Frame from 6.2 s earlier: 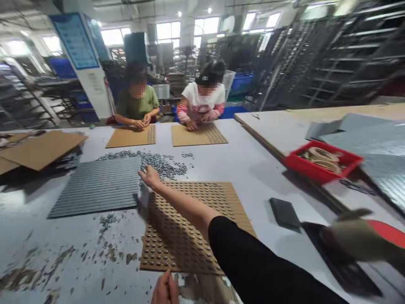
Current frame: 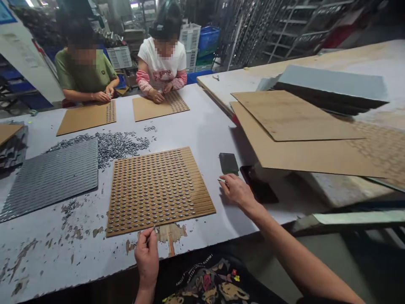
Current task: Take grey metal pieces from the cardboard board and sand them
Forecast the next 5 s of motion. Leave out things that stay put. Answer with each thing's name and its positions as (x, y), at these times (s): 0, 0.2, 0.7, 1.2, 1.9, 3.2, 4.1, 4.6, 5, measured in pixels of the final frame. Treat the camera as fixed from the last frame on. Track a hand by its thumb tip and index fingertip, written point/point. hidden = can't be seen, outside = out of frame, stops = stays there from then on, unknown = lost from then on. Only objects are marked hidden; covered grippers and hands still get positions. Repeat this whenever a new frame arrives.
small white-handled knife: (222, 181) (226, 183) (231, 186) (211, 226) (197, 231) stops
small grey metal piece: (154, 228) (181, 228) (185, 231) (187, 232) (188, 235) stops
left hand: (154, 233)/(153, 232) (180, 230)/(180, 232) (185, 232)/(185, 236) (187, 235)/(187, 241) stops
right hand: (220, 181)/(218, 179) (227, 188)/(223, 184) (231, 189)/(231, 183) (211, 228)/(206, 226) (197, 233)/(192, 233) (195, 236)/(190, 236) stops

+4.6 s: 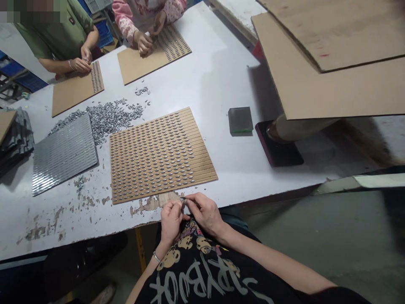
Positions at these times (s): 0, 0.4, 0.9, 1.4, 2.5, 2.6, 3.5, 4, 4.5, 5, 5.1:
small white-handled knife: (185, 199) (185, 200) (185, 201) (185, 201) (226, 173) (244, 166) (253, 178) stops
dark sanding sponge: (240, 120) (240, 120) (240, 120) (240, 120) (240, 120) (240, 120) (184, 182) (190, 202) (184, 201) (207, 160) (215, 140)
small grey metal piece: (182, 201) (182, 202) (182, 202) (182, 203) (181, 202) (180, 202) (173, 207) (163, 211) (165, 209) (164, 204) (165, 203)
left hand: (181, 201)/(181, 207) (180, 201)/(180, 207) (181, 201)/(180, 207) (182, 201)/(181, 207) (181, 201)/(182, 205) (182, 201)/(182, 204) (173, 207)/(174, 210) (165, 209)/(164, 214) (167, 209)/(167, 214) (165, 204)/(163, 208) (165, 203)/(164, 207)
right hand: (190, 202)/(186, 201) (190, 202)/(185, 201) (189, 202)/(185, 201) (189, 202)/(185, 201) (227, 176)/(222, 174) (244, 168)/(238, 166) (191, 186)/(183, 166) (197, 213)/(184, 198) (193, 213)/(179, 199) (208, 171)/(203, 155) (212, 152)/(212, 137)

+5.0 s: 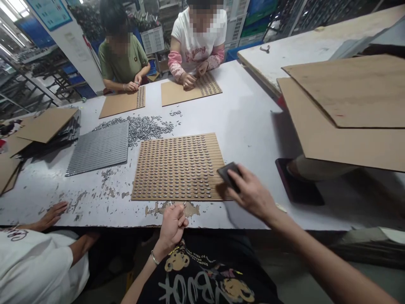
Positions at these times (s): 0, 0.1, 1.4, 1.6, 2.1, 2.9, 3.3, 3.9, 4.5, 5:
small white-handled knife: (281, 208) (281, 208) (281, 208) (281, 208) (281, 208) (281, 208) (281, 208) (281, 208) (281, 208) (264, 187)
dark sanding sponge: (230, 176) (241, 162) (256, 143) stops
left hand: (185, 205)/(181, 210) (186, 204)/(183, 209) (192, 204)/(193, 208) (192, 204)/(193, 209) (192, 204)/(193, 208) (179, 196)/(188, 196) (187, 203)/(192, 201) (195, 209)/(195, 210) (197, 214)/(195, 219) (194, 208)/(191, 215)
right hand: (229, 187)/(227, 172) (236, 172)/(237, 158) (215, 176)/(213, 177) (214, 176)/(211, 178) (213, 174)/(213, 176) (197, 195)/(195, 197) (195, 206)/(192, 210) (202, 206)/(200, 206) (203, 212)/(201, 214) (258, 188)/(256, 185)

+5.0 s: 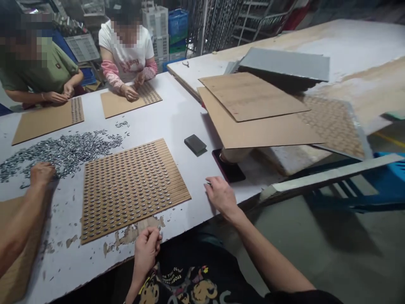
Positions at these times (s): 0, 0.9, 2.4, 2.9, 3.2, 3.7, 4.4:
small white-handled knife: (208, 183) (163, 226) stops
right hand: (206, 184)/(204, 182) (166, 228)/(164, 228) stops

